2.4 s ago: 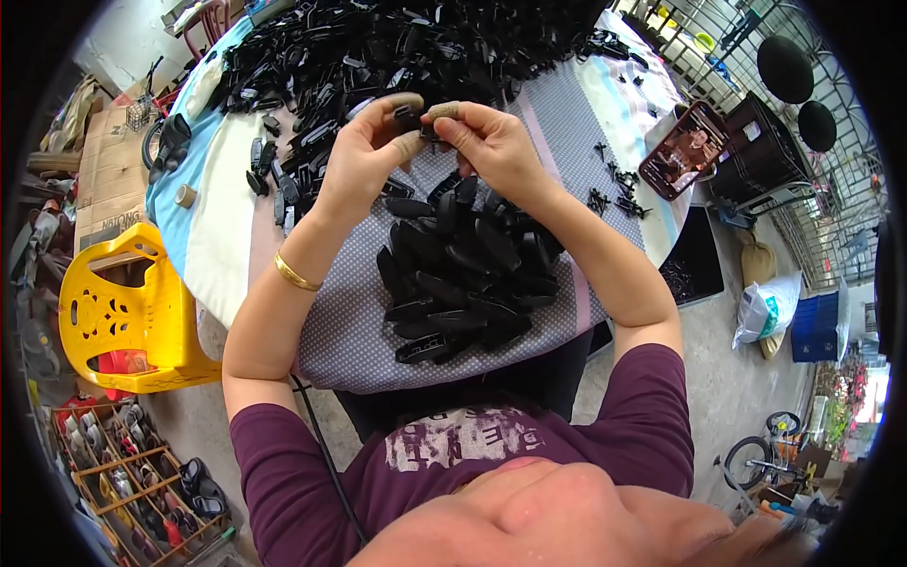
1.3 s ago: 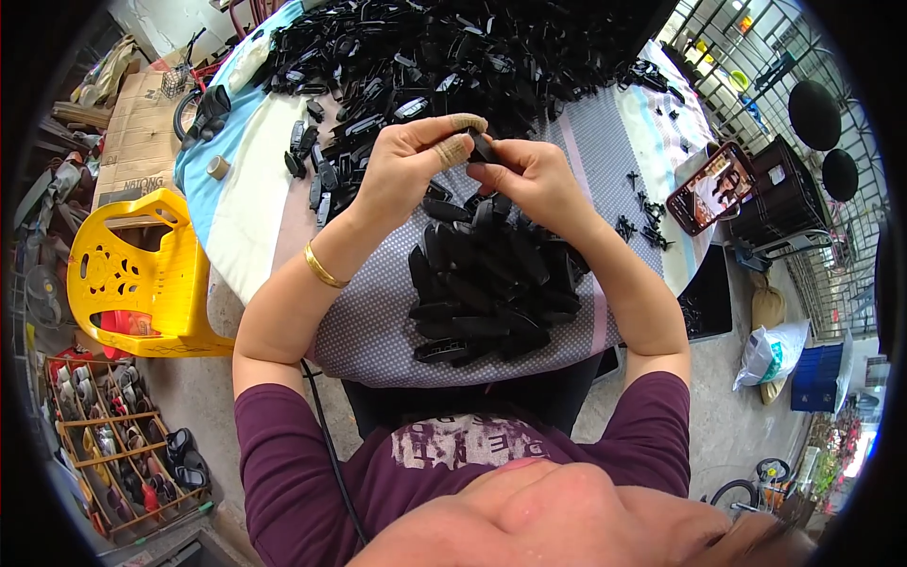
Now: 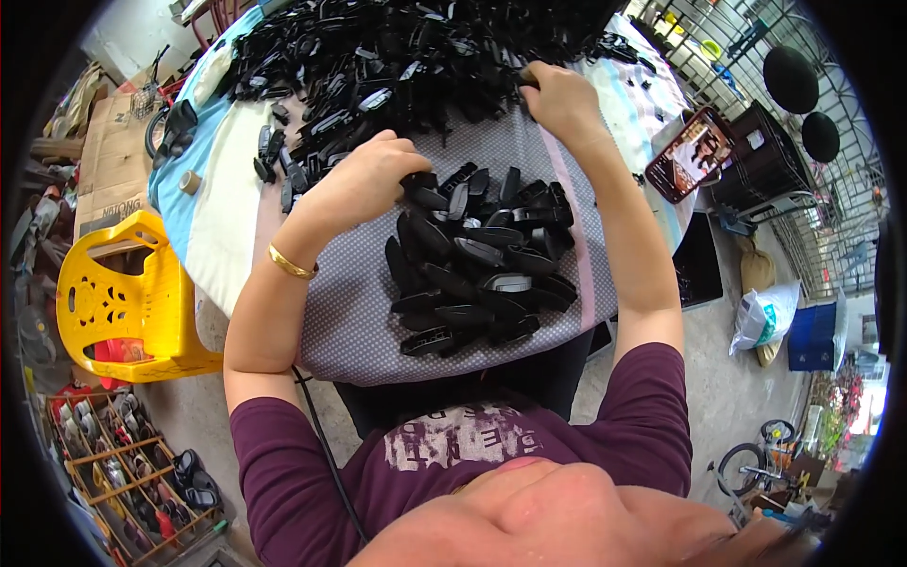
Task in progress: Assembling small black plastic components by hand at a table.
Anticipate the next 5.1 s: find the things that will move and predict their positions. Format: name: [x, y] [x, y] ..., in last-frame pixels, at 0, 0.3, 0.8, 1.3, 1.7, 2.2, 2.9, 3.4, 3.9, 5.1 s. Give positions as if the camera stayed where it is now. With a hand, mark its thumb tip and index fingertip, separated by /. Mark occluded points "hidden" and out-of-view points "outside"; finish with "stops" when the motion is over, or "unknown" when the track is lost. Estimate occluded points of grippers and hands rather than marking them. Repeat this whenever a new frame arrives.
black oval plastic clip body: [419, 180] [422, 130] [438, 127] [445, 121] [454, 126] [448, 129] [439, 122] hidden hidden hidden
small black plastic lever: [526, 82] [446, 118] hidden hidden hidden hidden hidden hidden hidden hidden
left hand: [396, 190]/[423, 171] [424, 158]/[428, 116] [443, 153]/[448, 104] [447, 145]/[445, 112] [455, 142]/[440, 99] [430, 123]/[439, 99] [416, 111]/[434, 91] [475, 201]/[475, 120] [385, 173]/[405, 154] [421, 120]/[429, 91]
right hand: [523, 90]/[524, 74] [450, 136]/[443, 102] [450, 142]/[451, 102] [455, 141]/[451, 106] [457, 146]/[461, 109] [447, 151]/[453, 117] [446, 164]/[437, 127] [522, 74]/[511, 60] [526, 68]/[524, 51] [452, 112]/[439, 102]

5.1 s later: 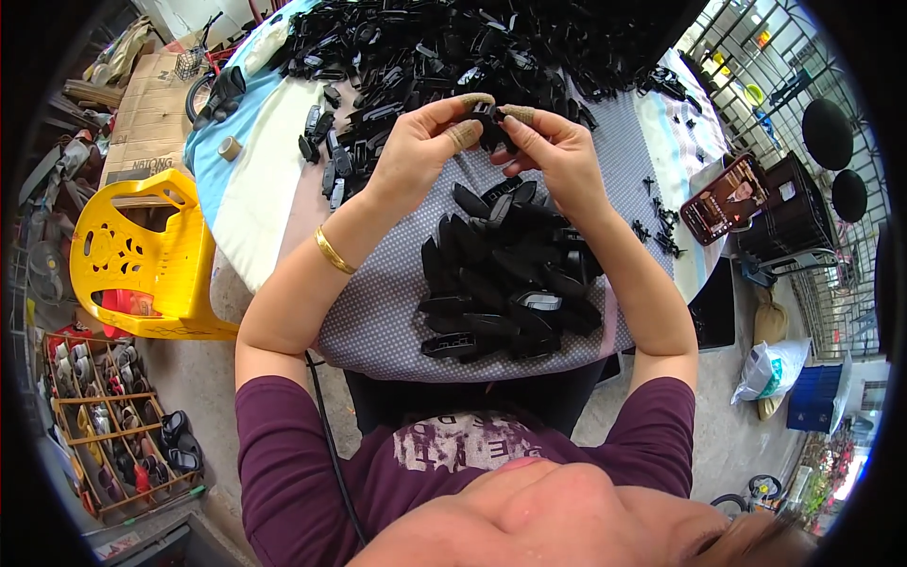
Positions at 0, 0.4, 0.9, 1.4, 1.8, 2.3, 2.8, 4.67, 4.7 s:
black oval plastic clip body: [488, 129] [491, 131] [488, 155] hidden hidden hidden hidden hidden hidden
black oval plastic clip body: hidden hidden hidden hidden [447, 111] [476, 110] [486, 118] hidden hidden
small black plastic lever: hidden hidden hidden hidden [561, 97] [500, 116] hidden hidden hidden
left hand: [476, 126]/[486, 99] [470, 121]/[483, 100] [492, 159]/[504, 136] [394, 160]/[398, 137] [451, 121]/[442, 109] [474, 127]/[485, 103] [478, 126]/[485, 102] [531, 320]/[556, 281] [532, 312]/[556, 274]
right hand: [507, 124]/[494, 112] [493, 134]/[498, 122] [524, 148]/[511, 126] [574, 115]/[564, 96] [555, 102]/[548, 86] [508, 128]/[505, 101] [499, 141]/[501, 114] [574, 83]/[577, 73] [575, 84]/[577, 74]

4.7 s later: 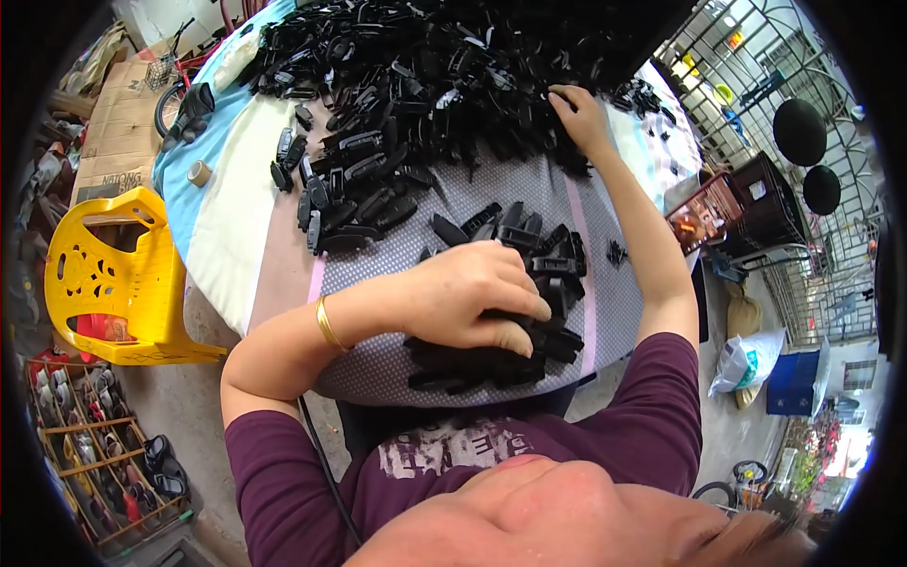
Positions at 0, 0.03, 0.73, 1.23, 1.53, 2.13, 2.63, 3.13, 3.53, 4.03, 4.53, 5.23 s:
black oval plastic clip body: hidden hidden hidden hidden [493, 159] [501, 172] [514, 185] hidden hidden hidden hidden hidden
small black plastic lever: hidden hidden [602, 125] [550, 156] [540, 170] [514, 169] hidden hidden hidden hidden hidden hidden
black oval plastic clip body: hidden hidden hidden hidden hidden hidden hidden [527, 187] [520, 177] [503, 166] [508, 172] [514, 185]
small black plastic lever: hidden hidden hidden hidden hidden hidden hidden hidden [581, 152] [528, 161] [519, 177] hidden
left hand: [518, 356]/[541, 317] [519, 350]/[541, 311] [581, 202]/[591, 193] [506, 168]/[533, 162] [490, 149]/[500, 135] [497, 182]/[507, 153] [497, 180]/[513, 156] [528, 282]/[556, 236] [511, 182]/[512, 159] [503, 182]/[510, 153] [500, 182]/[500, 152] [503, 184]/[514, 160]
right hand: [552, 100]/[554, 89] [553, 101]/[555, 89] [596, 133]/[608, 124] [563, 166]/[558, 144] [532, 183]/[535, 164] [517, 185]/[507, 173] [500, 210]/[512, 197] [592, 151]/[596, 139] [582, 159]/[581, 147] [550, 167]/[537, 141] [523, 177]/[512, 170] [498, 210]/[503, 184]

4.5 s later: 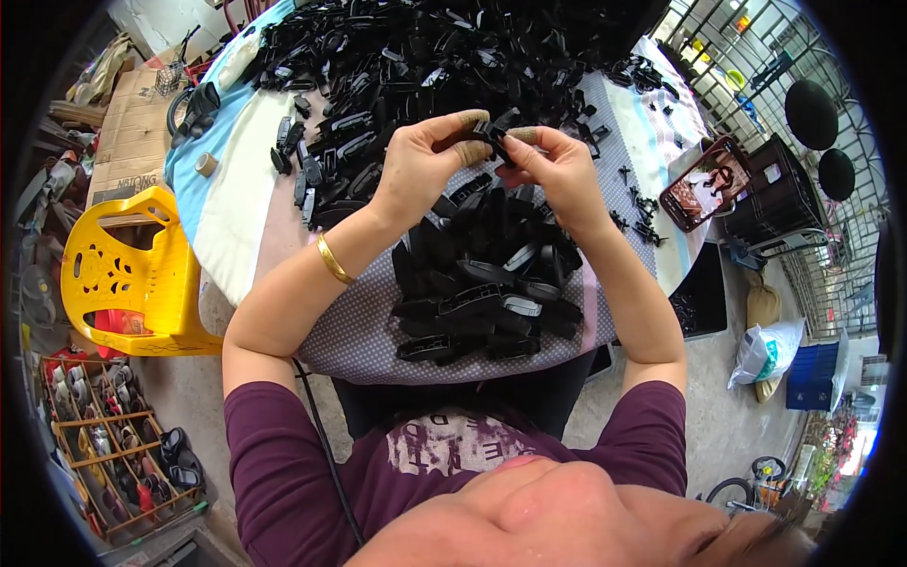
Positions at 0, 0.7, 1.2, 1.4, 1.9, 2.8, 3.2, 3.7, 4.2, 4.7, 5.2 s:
black oval plastic clip body: [492, 139] [496, 148] [503, 145] [499, 151] [501, 176] hidden hidden hidden hidden hidden hidden
black oval plastic clip body: hidden hidden hidden hidden hidden hidden [396, 179] [455, 134] [459, 134] [454, 142] hidden
left hand: [483, 148]/[484, 120] [482, 146]/[494, 124] [481, 146]/[496, 119] [478, 139]/[485, 117] [494, 168]/[493, 131] [481, 294]/[499, 260] [395, 192]/[386, 175] [443, 126]/[448, 119] [441, 129]/[454, 111] [437, 134]/[452, 116] [477, 217]/[493, 181]
right hand: [507, 142]/[498, 138] [482, 175]/[488, 151] [488, 175]/[496, 146] [490, 168]/[502, 140] [479, 195]/[491, 171] [491, 135]/[482, 118] [475, 146]/[478, 119] [476, 125]/[461, 112] [470, 135]/[468, 119] [451, 166]/[459, 154] [579, 140]/[595, 126]

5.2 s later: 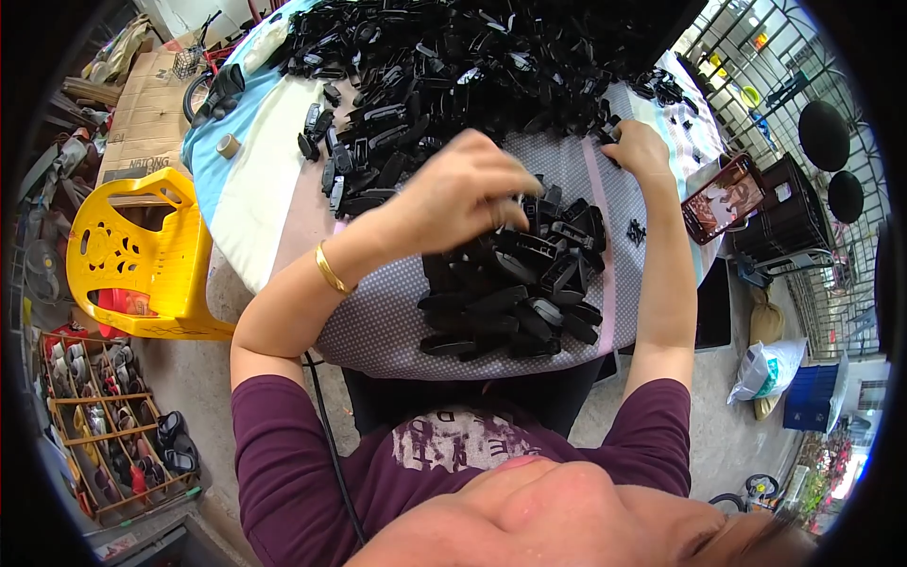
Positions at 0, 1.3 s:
small black plastic lever: [612, 133] [498, 132]
left hand: [507, 216]/[524, 182] [468, 137]/[478, 111]
right hand: [601, 147]/[617, 135] [497, 150]/[497, 121]

